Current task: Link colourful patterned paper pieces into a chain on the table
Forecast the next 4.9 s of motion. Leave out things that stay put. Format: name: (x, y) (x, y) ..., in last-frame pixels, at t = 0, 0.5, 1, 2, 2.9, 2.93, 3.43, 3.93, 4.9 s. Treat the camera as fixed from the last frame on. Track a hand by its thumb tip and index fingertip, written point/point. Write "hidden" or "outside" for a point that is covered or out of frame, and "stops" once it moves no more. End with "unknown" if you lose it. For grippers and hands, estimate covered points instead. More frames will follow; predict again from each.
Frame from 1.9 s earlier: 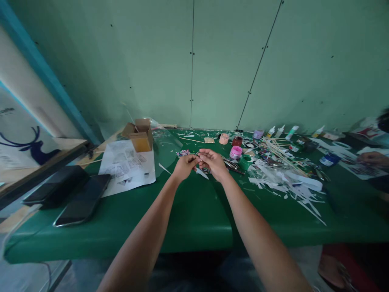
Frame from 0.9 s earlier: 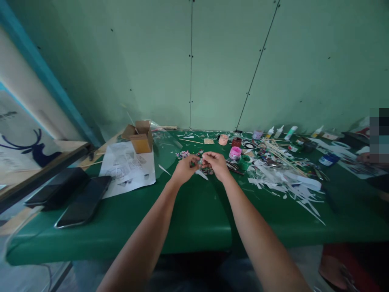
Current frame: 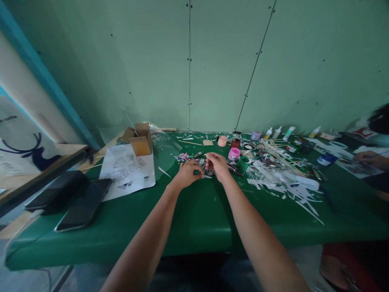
pointed patterned paper strip: (204, 176) (198, 164) (197, 162) (198, 160) (198, 161) (198, 161) (199, 164) (201, 167) (207, 161)
left hand: (201, 175)/(203, 175) (196, 164)/(201, 165) (195, 160)/(194, 156) (198, 163)/(199, 160) (197, 163)/(200, 161) (197, 164)/(200, 162) (190, 168)/(185, 168) (193, 166)/(188, 164) unknown
right hand: (206, 154)/(206, 157) (203, 156)/(203, 157) (200, 159)/(200, 160) (201, 158)/(199, 160) (200, 159)/(201, 158) (200, 160)/(200, 158) (202, 160)/(200, 159) (203, 160)/(199, 160) (209, 154)/(207, 152)

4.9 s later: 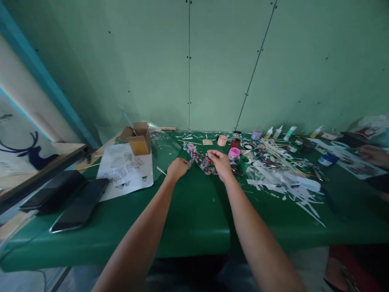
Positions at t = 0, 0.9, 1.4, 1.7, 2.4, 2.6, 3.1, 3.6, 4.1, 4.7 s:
colourful patterned paper chain: hidden (186, 157) (184, 155) (184, 156) (185, 157) (185, 157) (185, 157) (187, 158) (187, 148) (187, 148)
pointed patterned paper strip: (206, 161) (195, 167) (195, 164) (194, 165) (195, 163) (195, 163) (195, 162) (195, 163) (195, 171) (195, 162)
right hand: (208, 154)/(206, 152) (197, 161)/(196, 161) (198, 161)/(197, 161) (199, 160)/(198, 160) (198, 160)/(199, 159) (198, 160)/(198, 159) (198, 159)/(197, 162) (198, 159)/(198, 162) (196, 160)/(196, 162) (196, 162)/(195, 164)

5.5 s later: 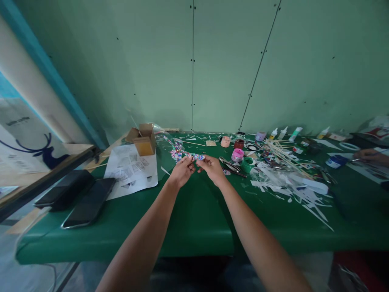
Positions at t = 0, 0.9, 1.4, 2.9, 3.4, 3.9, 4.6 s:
colourful patterned paper chain: (181, 153) (185, 156) (184, 157) (185, 157) (204, 149) (203, 151) (193, 162)
pointed patterned paper strip: (198, 157) (205, 163) (202, 170) (201, 172) (190, 166) (192, 169) (189, 184)
left hand: (192, 156)/(191, 161) (198, 160)/(196, 163) (199, 161)/(195, 163) (199, 163)/(195, 167) (194, 158)/(191, 154) stops
right hand: (197, 161)/(196, 162) (199, 161)/(199, 162) (199, 162)/(199, 164) (198, 163)/(199, 159) (209, 155)/(209, 157) (203, 158)/(207, 164) (209, 154)/(208, 159)

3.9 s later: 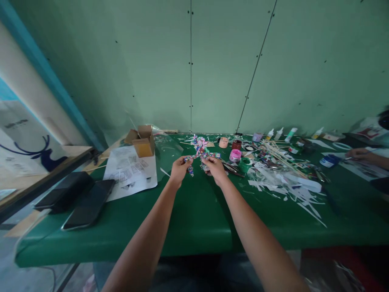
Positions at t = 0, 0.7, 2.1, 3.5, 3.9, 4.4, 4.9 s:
colourful patterned paper chain: (201, 152) (192, 162) (203, 169) (208, 169) stops
pointed patterned paper strip: (191, 170) (188, 184) (192, 188) stops
metal hole punch pliers: (232, 170) (232, 170) (232, 170) (232, 170) (226, 162) (225, 156) (219, 157)
small patterned paper piece: hidden hidden hidden (203, 162) (202, 162) (191, 154) (203, 161)
left hand: (194, 159)/(192, 158) (195, 161)/(193, 164) (187, 163)/(185, 157) (205, 162)/(206, 160) (204, 160)/(199, 157) (193, 154)/(191, 153) (206, 161)/(201, 159)
right hand: (202, 159)/(205, 164) (207, 155)/(206, 160) (222, 161)/(218, 160) (206, 162)/(204, 161) (223, 166)/(224, 161) (224, 160)/(225, 161) (206, 160)/(204, 157)

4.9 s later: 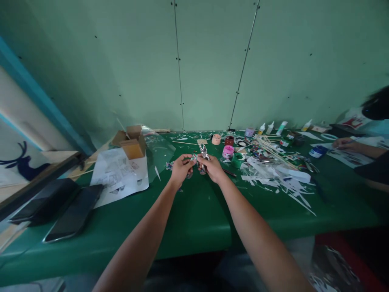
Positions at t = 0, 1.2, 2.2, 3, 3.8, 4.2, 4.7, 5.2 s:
small patterned paper piece: (194, 159) (185, 156) (192, 161) (187, 161) (192, 160) (193, 162) (193, 162) (193, 159)
left hand: (197, 160)/(192, 157) (190, 155)/(189, 158) (194, 160)/(193, 159) (190, 159)/(189, 159) (194, 159)/(192, 163) (193, 163)/(193, 166) (192, 164)/(193, 165) (195, 159)/(195, 162)
right hand: (197, 158)/(196, 156) (195, 160)/(193, 157) (195, 162)/(196, 161) (200, 157)/(203, 160) (196, 158)/(195, 160) (196, 161)/(196, 162) (196, 161)/(196, 164) (197, 157)/(196, 158)

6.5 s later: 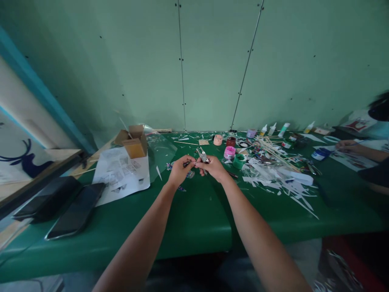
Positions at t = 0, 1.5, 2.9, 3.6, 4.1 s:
metal hole punch pliers: (203, 156) (203, 156) (203, 155) (213, 158) (228, 168)
right hand: (197, 163)/(198, 163) (198, 162)/(199, 165) (198, 162)/(200, 165) (213, 162)/(213, 160) (200, 160)/(196, 159)

